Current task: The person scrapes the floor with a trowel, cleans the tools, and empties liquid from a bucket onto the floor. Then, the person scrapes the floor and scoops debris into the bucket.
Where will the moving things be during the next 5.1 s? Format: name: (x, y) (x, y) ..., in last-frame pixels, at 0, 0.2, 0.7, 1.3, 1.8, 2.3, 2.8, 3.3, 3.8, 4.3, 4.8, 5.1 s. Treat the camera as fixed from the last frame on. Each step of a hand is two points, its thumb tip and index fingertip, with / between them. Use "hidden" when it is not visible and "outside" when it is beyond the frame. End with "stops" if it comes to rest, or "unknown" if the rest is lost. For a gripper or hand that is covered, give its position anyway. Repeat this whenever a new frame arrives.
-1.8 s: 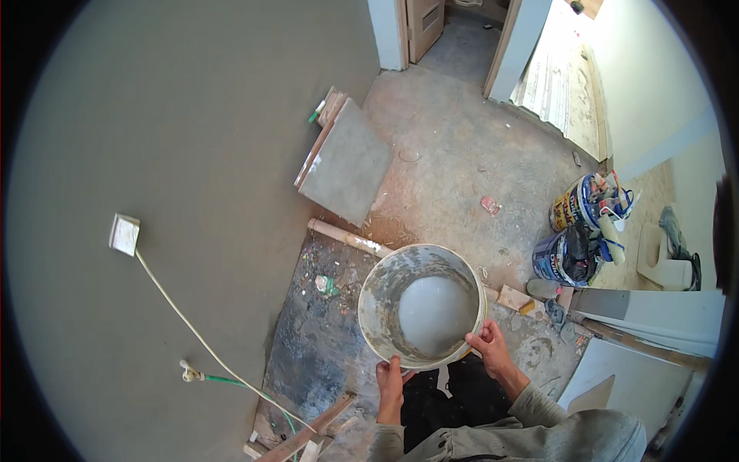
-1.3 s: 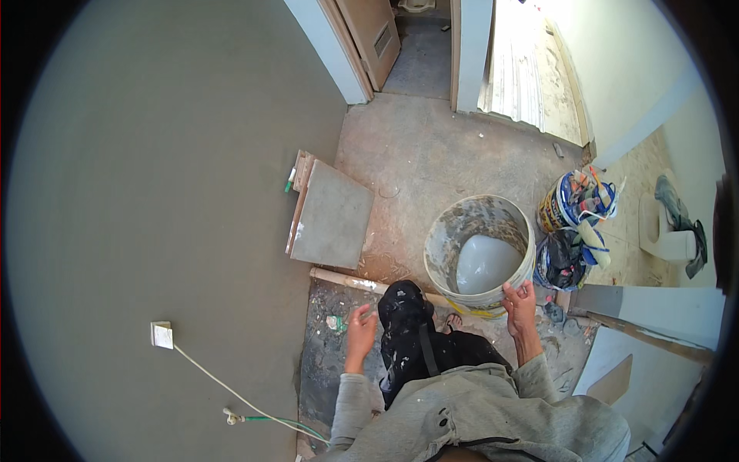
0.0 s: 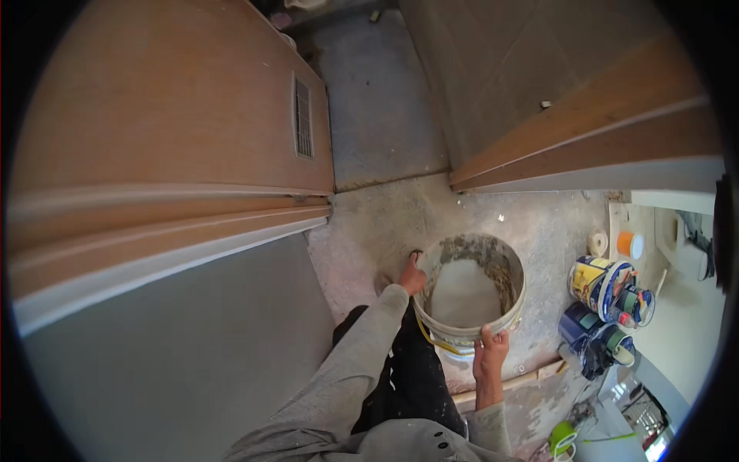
white cement-stained bucket: (468, 291) (433, 266) (422, 251) (441, 266) (434, 268) (443, 325) (441, 337) (407, 326) (394, 312) (404, 313) (409, 362) (434, 390)
left hand: (420, 273)/(413, 252) (382, 248)/(380, 231) (375, 226)/(373, 221) (392, 241)/(391, 236) (380, 240)/(389, 238) (389, 300)/(386, 279) (387, 224)/(392, 216) (419, 123)/(416, 127) (541, 170)/(538, 172) (539, 210)/(534, 207) (554, 305)/(552, 303) (544, 345)/(542, 343)
right hand: (484, 329)/(494, 327) (432, 269)/(448, 273) (394, 209)/(412, 217) (372, 193)/(397, 196) (339, 202)/(378, 195) (454, 389)/(466, 390) (430, 411)/(432, 414) (394, 351)/(383, 352) (375, 323)/(372, 321) (393, 336)/(388, 326) (399, 371)/(397, 365) (438, 397)/(435, 391)

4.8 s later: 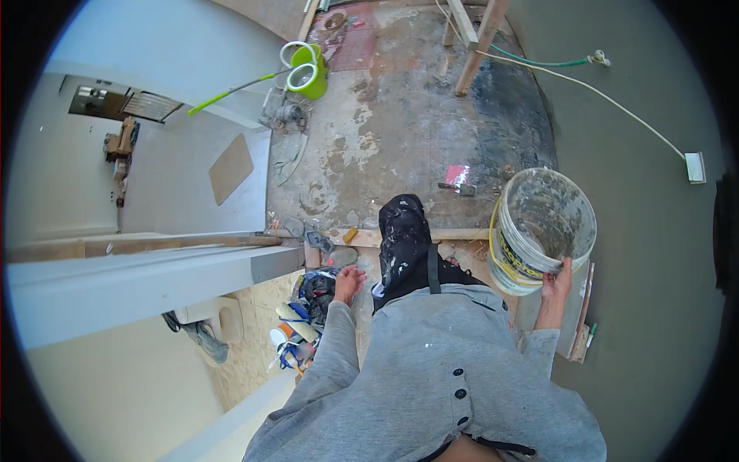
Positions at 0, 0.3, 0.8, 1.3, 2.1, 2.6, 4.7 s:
white cement-stained bucket: (540, 229) (516, 176) (425, 109) (401, 103) stops
red plastic scraper: (457, 176) (457, 176) (457, 176) (457, 176) (461, 175) (486, 166) (522, 189)
small metal trowel: (457, 188) (457, 188) (457, 188) (457, 188) (457, 188) (457, 188) (359, 100)
left hand: (354, 268)/(356, 266) (366, 211)/(368, 210) (396, 109)/(402, 117) (401, 115)/(399, 115) (408, 136)/(414, 145) (428, 152)/(430, 156) (357, 110)/(345, 107)
right hand: (565, 255)/(562, 258) (528, 198)/(528, 204) (439, 121)/(449, 129) (449, 194)/(454, 193) (445, 188)/(465, 188) (489, 175)/(490, 177) (522, 202)/(523, 204)

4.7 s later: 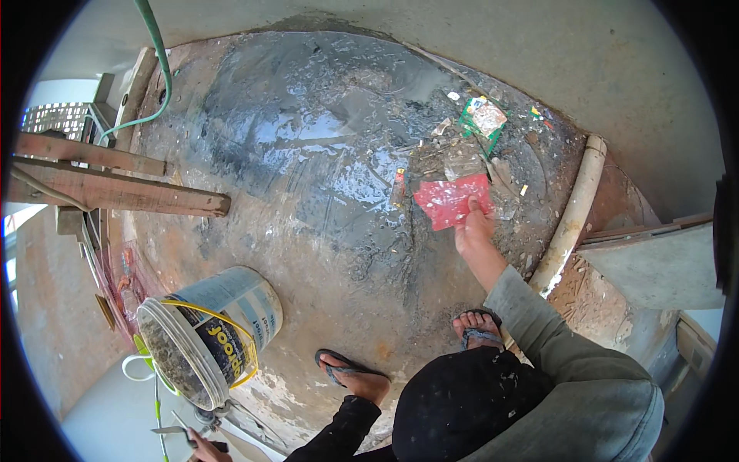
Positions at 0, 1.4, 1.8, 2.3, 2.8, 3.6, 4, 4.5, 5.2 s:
white cement-stained bucket: (208, 333) (232, 311) (251, 296) (227, 312) (221, 313) (221, 319) (220, 323) (220, 320) (219, 312)
red plastic scraper: (453, 194) (434, 101) (296, 283) (305, 241) (484, 279) (505, 162) (494, 114) (470, 114) (210, 259)
small metal trowel: (185, 433) (147, 381) (144, 357) (145, 375) (140, 368) (144, 372) (147, 379) (144, 377) (140, 365)
green wrapper: (480, 125) (496, 86) (269, 159) hidden hidden hidden hidden (289, 340) (289, 340)
long thin stick: (445, 69) (445, 69) (445, 69) (445, 69) (445, 69) (445, 69) (445, 69) (435, 63) (172, 215)
curved thin stick: hidden hidden (455, 213) (455, 213) (455, 213) (455, 213) (455, 213) (453, 171) (454, 172)
flat brown shard: (503, 176) (503, 176) (503, 176) (503, 176) (503, 176) (504, 130) (505, 91) (463, 73) hidden
left hand: (200, 427)/(196, 430) (170, 375)/(162, 362) (176, 354)/(163, 343) (165, 373)/(161, 365) (156, 374)/(159, 369) (154, 381)/(160, 374) (160, 385)/(163, 379) (160, 385)/(165, 378) (155, 372)/(159, 367)
right hand: (474, 198)/(477, 198) (458, 112)/(456, 106) (308, 253)/(305, 251) (346, 259)/(333, 242) (499, 292)/(501, 285) (514, 173)/(517, 170) (504, 122)/(508, 120) (488, 126)/(493, 116) (230, 289)/(213, 262)

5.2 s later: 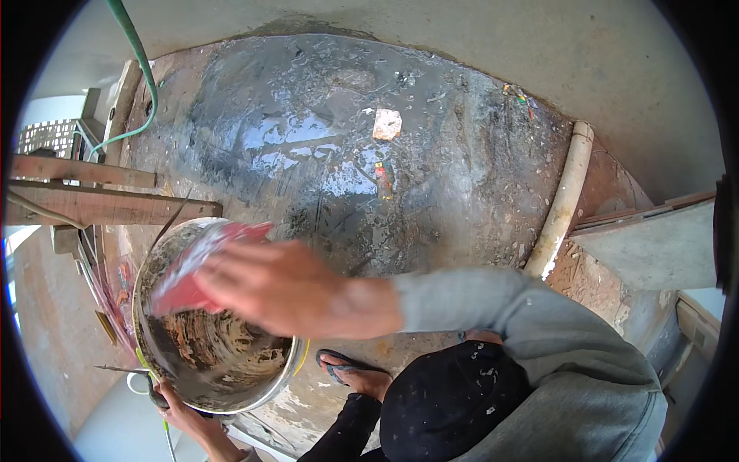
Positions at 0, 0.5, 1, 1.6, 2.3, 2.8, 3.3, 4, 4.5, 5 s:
red plastic scraper: (208, 266) (470, 227) (455, 248) (455, 248) (455, 248) (455, 248) (456, 248) (429, 263) (365, 120) (356, 72)
small metal trowel: (146, 375) (150, 388) (150, 385) (150, 384) (145, 375) (158, 394) (154, 390) stops
white paper scrap: (387, 124) (387, 124) (387, 124) (387, 124) (387, 124) (387, 124) (387, 124) (387, 124) (392, 96) (394, 74)
long thin stick: (167, 225) (344, 123) (344, 123) (330, 127) (153, 339) (180, 283) stops
curved thin stick: (443, 166) (444, 167) (411, 191) (418, 101) (203, 312) (242, 323) stops
small orange lighter: (382, 180) (382, 180) (382, 180) (382, 180) (382, 180) (382, 180) (382, 180) (382, 180) (362, 97) (356, 109)
left hand: (160, 381)/(165, 377) (164, 392)/(168, 384) (166, 391)/(169, 384) (170, 389)/(169, 384) (167, 376)/(162, 370) (171, 393)/(173, 391) stops
right hand: (229, 294)/(211, 269) (493, 218)/(490, 210) (431, 195)/(425, 186) (357, 119)/(355, 117) (44, 277)/(44, 259) (466, 232)/(478, 194) (471, 262)/(489, 235) (443, 281)/(441, 269) (366, 134)/(370, 126) (362, 71)/(362, 69)

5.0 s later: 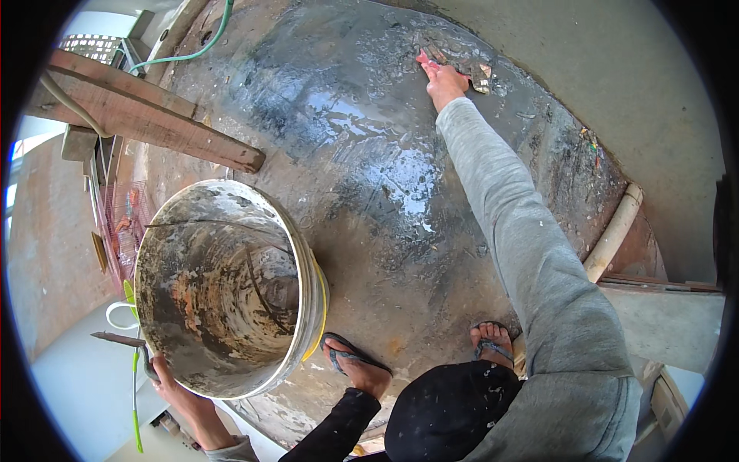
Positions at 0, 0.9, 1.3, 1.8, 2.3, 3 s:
white cement-stained bucket: (229, 289) (238, 290) (221, 300) (224, 288) (221, 286) (211, 272)
red plastic scraper: (442, 64) (410, 146) (222, 302) (298, 176) (401, 93) (429, 40)
small metal trowel: (139, 345) (156, 335) (158, 321) (162, 322) (139, 341) (141, 339)
small orange lighter: (447, 100) (436, 127) (351, 208) (274, 289) (274, 289) hidden
left hand: (157, 356)/(165, 343) (181, 342)/(169, 333) (183, 340)/(172, 328) (178, 331)/(176, 326) (158, 349)/(162, 349) (157, 342)/(162, 341)
right hand: (447, 65)/(447, 63) (443, 141)/(439, 134) (254, 324)/(254, 305) (357, 209)/(362, 176) (400, 104)/(405, 100) (424, 49)/(431, 50)

